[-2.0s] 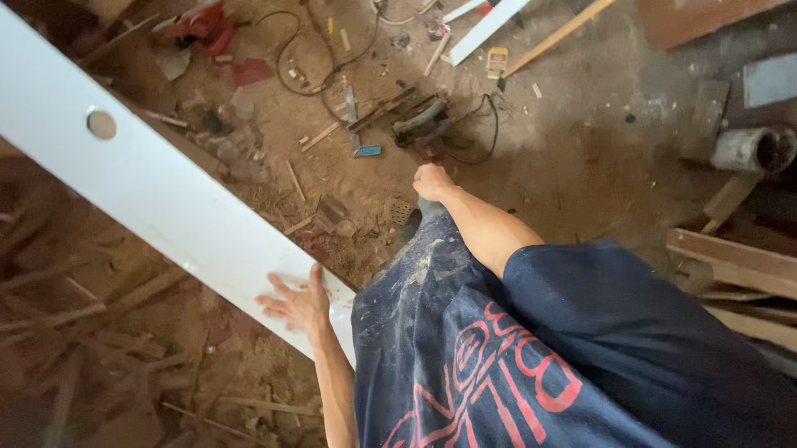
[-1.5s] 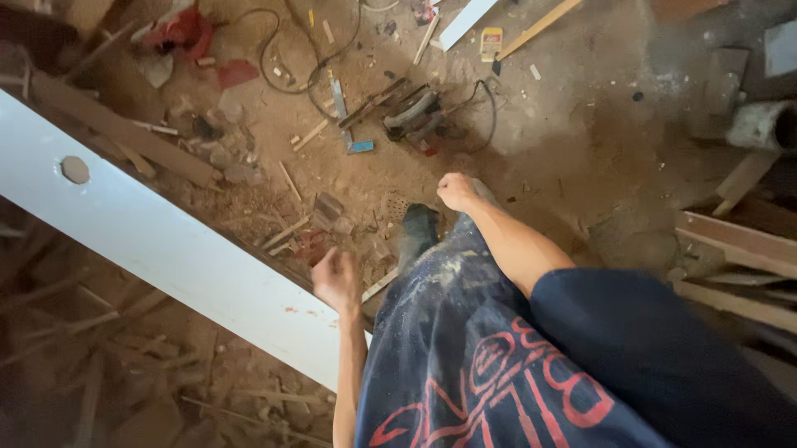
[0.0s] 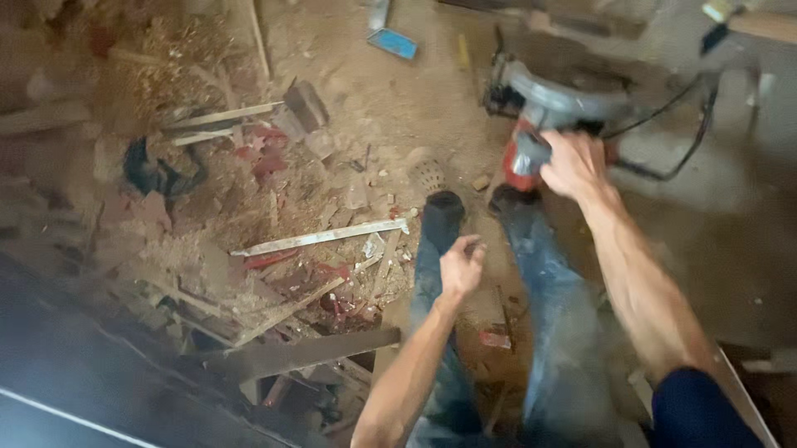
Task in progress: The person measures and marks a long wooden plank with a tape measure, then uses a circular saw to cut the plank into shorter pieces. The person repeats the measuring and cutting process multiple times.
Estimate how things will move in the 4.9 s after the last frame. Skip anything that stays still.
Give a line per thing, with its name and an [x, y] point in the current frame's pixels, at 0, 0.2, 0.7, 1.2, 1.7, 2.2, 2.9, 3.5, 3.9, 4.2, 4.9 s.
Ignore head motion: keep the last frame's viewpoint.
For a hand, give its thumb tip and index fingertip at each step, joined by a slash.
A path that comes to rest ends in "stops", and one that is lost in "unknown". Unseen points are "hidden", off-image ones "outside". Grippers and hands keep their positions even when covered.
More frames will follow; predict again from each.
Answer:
red and silver circular saw: [550, 118] [610, 179] [615, 207] [608, 217] stops
left hand: [482, 249]/[477, 239] [492, 248]/[482, 238] [501, 227]/[492, 216] [485, 295]/[478, 274] outside outside [10, 439]/[21, 432] outside outside outside outside
right hand: [553, 166]/[543, 142] [599, 223]/[610, 200] [582, 240]/[613, 225] [592, 283]/[605, 270] [410, 341]/[415, 296] outside/[31, 321] outside outside outside outside outside

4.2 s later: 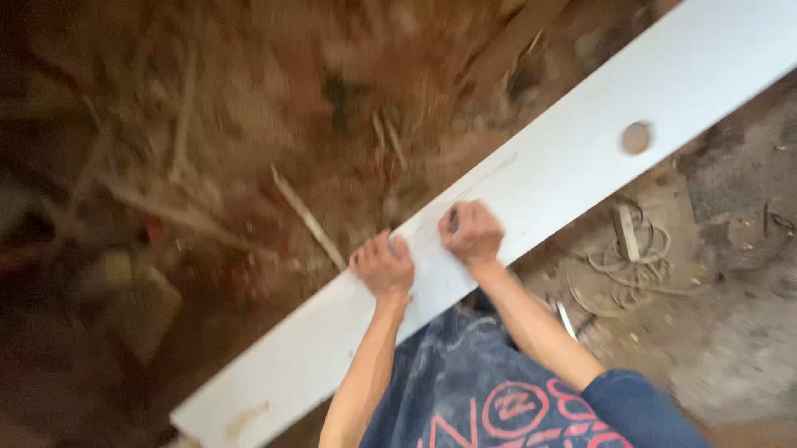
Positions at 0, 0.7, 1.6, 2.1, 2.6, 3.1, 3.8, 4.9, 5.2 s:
orange and black tape measure: hidden hidden [529, 91] [542, 108] [535, 122] [635, 247] [731, 415] outside outside
narrow white strip: [577, 365] [577, 365] [577, 365] [577, 365] [577, 365] [577, 365] [577, 365] outside outside
left hand: [396, 243]/[386, 238] [636, 252]/[632, 240] [513, 171]/[506, 168] [558, 183]/[550, 180] [524, 161]/[516, 157] [637, 252]/[624, 244] [701, 404]/[691, 398] outside outside
right hand: [449, 217]/[456, 218] [623, 229]/[618, 228] [526, 97]/[535, 89] [539, 137]/[542, 133] [519, 127]/[530, 117] [634, 252]/[608, 237] [727, 444]/[713, 442] outside outside

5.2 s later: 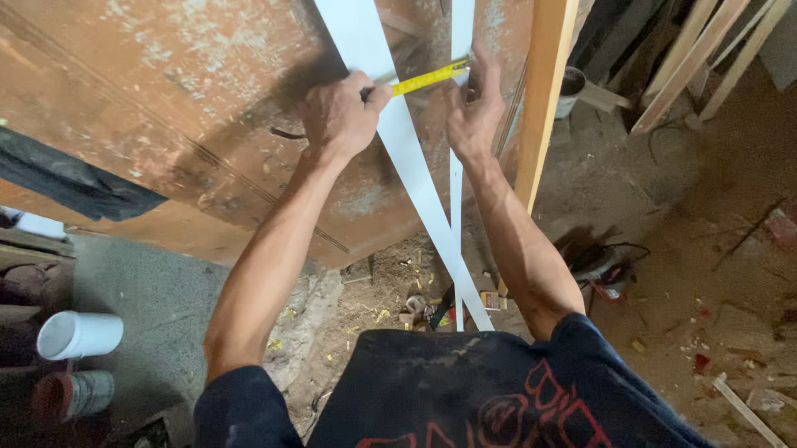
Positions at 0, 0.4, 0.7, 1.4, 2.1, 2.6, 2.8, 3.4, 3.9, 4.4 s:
orange and black tape measure: [364, 97] [357, 107] [357, 118] [358, 113] [354, 115] [348, 136] [327, 85] [300, 67] [303, 75] [290, 128]
narrow white strip: [461, 68] [453, 92] [455, 107] [457, 102] [454, 102] [448, 74] [444, 51] [431, 36] [427, 39] [438, 30]
left hand: [386, 92]/[373, 97] [379, 101]/[363, 106] [381, 111]/[364, 113] [381, 107]/[365, 110] [379, 106]/[365, 112] [374, 95]/[361, 109] [348, 45]/[338, 63] [330, 19]/[318, 29] [326, 22]/[317, 34] [307, 78]/[305, 92]
right hand: [449, 88]/[475, 51] [441, 98]/[466, 64] [442, 105]/[466, 73] [447, 103]/[466, 77] [453, 98]/[461, 74] [450, 91]/[466, 54] [447, 87]/[472, 28] [439, 89]/[446, 30] [438, 90]/[441, 31] [446, 68]/[466, 19]

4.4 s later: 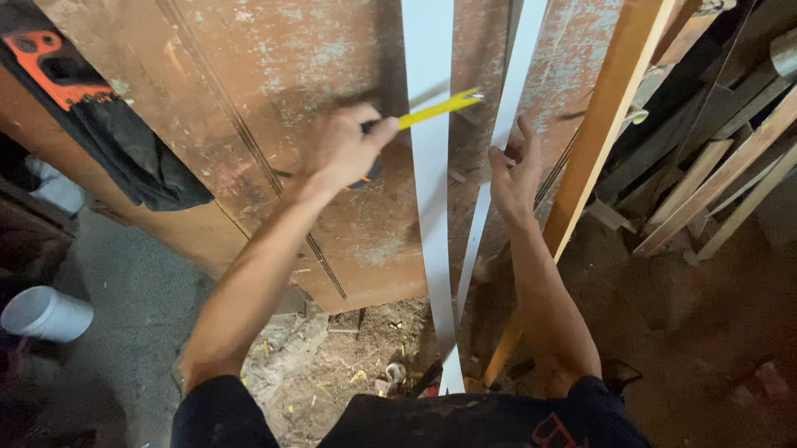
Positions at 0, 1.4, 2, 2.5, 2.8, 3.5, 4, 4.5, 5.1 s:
orange and black tape measure: [365, 162] [348, 162] [363, 282] [384, 336] [397, 350] outside outside outside outside
narrow white strip: [506, 118] [530, 27] [530, 27] [530, 27] [530, 27] hidden hidden hidden hidden
wide white strip: [430, 106] [431, 131] [449, 94] [422, 92] [429, 203] hidden hidden hidden hidden
left hand: [391, 127]/[382, 137] [378, 120]/[364, 126] [365, 239]/[374, 251] [384, 292]/[398, 311] [424, 304]/[427, 325] outside outside outside unknown
right hand: [498, 149]/[524, 115] [415, 147]/[458, 96] [436, 121]/[497, 66] [433, 210]/[451, 186] [439, 308]/[441, 303] outside outside outside unknown

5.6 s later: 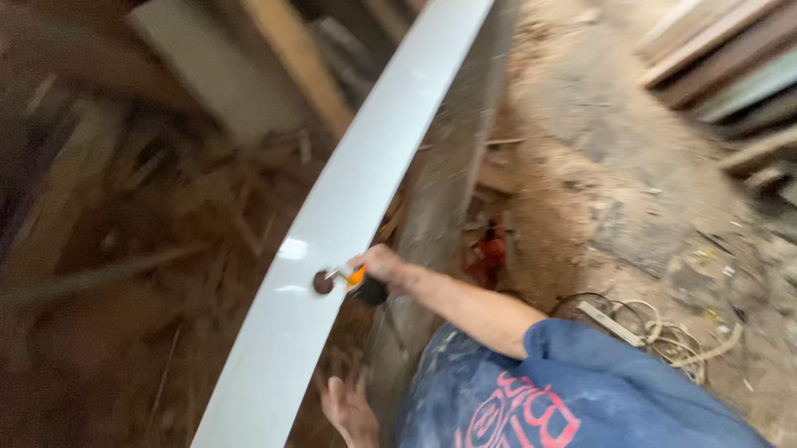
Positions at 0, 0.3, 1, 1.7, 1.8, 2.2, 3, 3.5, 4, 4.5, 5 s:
long white board with round hole: [311, 255] [285, 272] [244, 16] outside outside outside outside outside [382, 58] stops
orange and black tape measure: [366, 286] [349, 291] [346, 107] [351, 3] outside outside outside outside [287, 23] [282, 38] [295, 95]
long pale wooden plank: [305, 62] [305, 62] [305, 62] [305, 62] [305, 62] [305, 62] [305, 62] [305, 62] outside outside [210, 113]
left hand: [333, 377]/[315, 364] [253, 384]/[244, 379] [233, 36]/[237, 53] outside outside outside [336, 143]/[332, 149] [345, 96]/[341, 103] [332, 132]/[329, 138] [295, 94]/[291, 99] [284, 109]/[265, 121]
right hand: [349, 262]/[346, 270] [326, 266]/[328, 282] [330, 84]/[326, 93] outside outside outside outside outside [267, 5]/outside [261, 21]/[263, 19] [262, 90]/[254, 85]

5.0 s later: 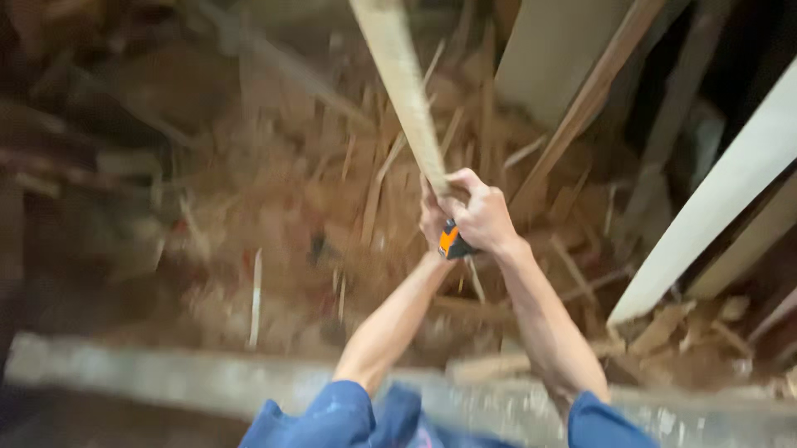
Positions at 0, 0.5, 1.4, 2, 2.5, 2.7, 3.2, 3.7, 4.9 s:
orange and black tape measure: [456, 240] [386, 349] [362, 414] [346, 354] [39, 430] [69, 422] [376, 411] outside [342, 412]
long pale wooden plank: [417, 124] [303, 277] [323, 400] outside outside outside outside [417, 434] outside
left hand: [468, 198]/[445, 182] [291, 282]/[282, 273] [227, 361]/[237, 354] [116, 349]/[121, 348] [16, 310]/outside [134, 307]/[23, 302] [307, 387]/[342, 377] [312, 430]/[345, 420] [320, 428]/[329, 379]
right hand: [442, 198]/[449, 181] [390, 307]/[380, 325] [377, 379]/[380, 386] [320, 302]/[333, 309] outside outside/[15, 295] [400, 382]/[397, 376] [385, 429]/[380, 432] [341, 402]/[337, 396]

